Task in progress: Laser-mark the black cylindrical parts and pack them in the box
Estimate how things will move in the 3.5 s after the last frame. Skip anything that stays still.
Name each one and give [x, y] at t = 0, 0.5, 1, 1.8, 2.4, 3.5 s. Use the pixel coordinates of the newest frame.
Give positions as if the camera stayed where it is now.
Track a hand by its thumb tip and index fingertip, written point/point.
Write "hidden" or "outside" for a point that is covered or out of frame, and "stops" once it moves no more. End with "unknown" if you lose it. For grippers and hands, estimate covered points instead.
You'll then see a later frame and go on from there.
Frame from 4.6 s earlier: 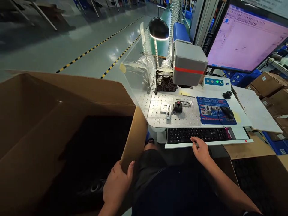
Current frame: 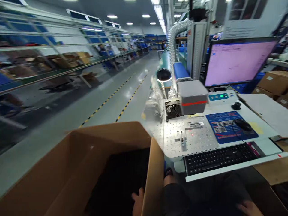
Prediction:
black cylindrical part: hidden hidden hidden [202, 197] [190, 131] [191, 130]
black cylindrical part: hidden hidden hidden [180, 212] outside [137, 207]

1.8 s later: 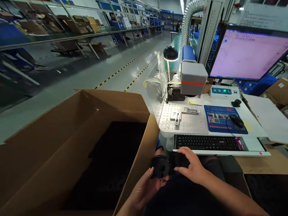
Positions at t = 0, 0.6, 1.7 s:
black cylindrical part: [180, 160] [184, 114] [185, 113]
black cylindrical part: [160, 166] [126, 165] [127, 161]
left hand: [155, 166]/[166, 166] [129, 165]/[127, 165] [128, 160]/[127, 163]
right hand: [177, 168]/[177, 152] [184, 117]/[186, 109] [191, 127]/[197, 118]

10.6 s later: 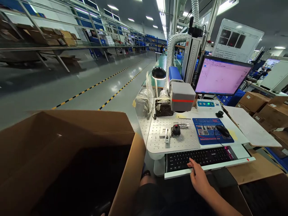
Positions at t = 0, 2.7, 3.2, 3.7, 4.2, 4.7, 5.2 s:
black cylindrical part: hidden hidden [177, 174] [189, 178] [177, 132] stops
black cylindrical part: hidden hidden [165, 176] [134, 193] [100, 211] stops

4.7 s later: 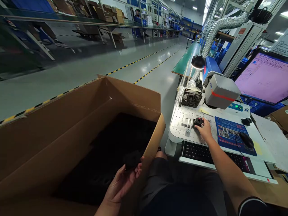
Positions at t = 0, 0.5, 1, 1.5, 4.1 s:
black cylindrical part: [198, 122] [199, 123] [200, 123] [200, 123] outside
black cylindrical part: [132, 160] [133, 160] [135, 159] [136, 159] [186, 160]
left hand: [130, 164]/[138, 157] [130, 164]/[138, 156] [132, 164]/[141, 156] [132, 164]/[141, 156] [187, 164]/[187, 159]
right hand: [196, 125]/[202, 117] [197, 127]/[203, 120] [207, 156]/[208, 146] [205, 159]/[205, 148] [287, 209]/outside

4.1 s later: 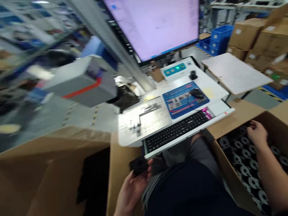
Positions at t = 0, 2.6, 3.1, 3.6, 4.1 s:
black cylindrical part: [139, 166] [140, 119] stops
right hand: [245, 125]/[247, 120] [138, 124]/[143, 111] [163, 146]/[159, 137] [166, 146]/[160, 137] [166, 147]/[160, 139]

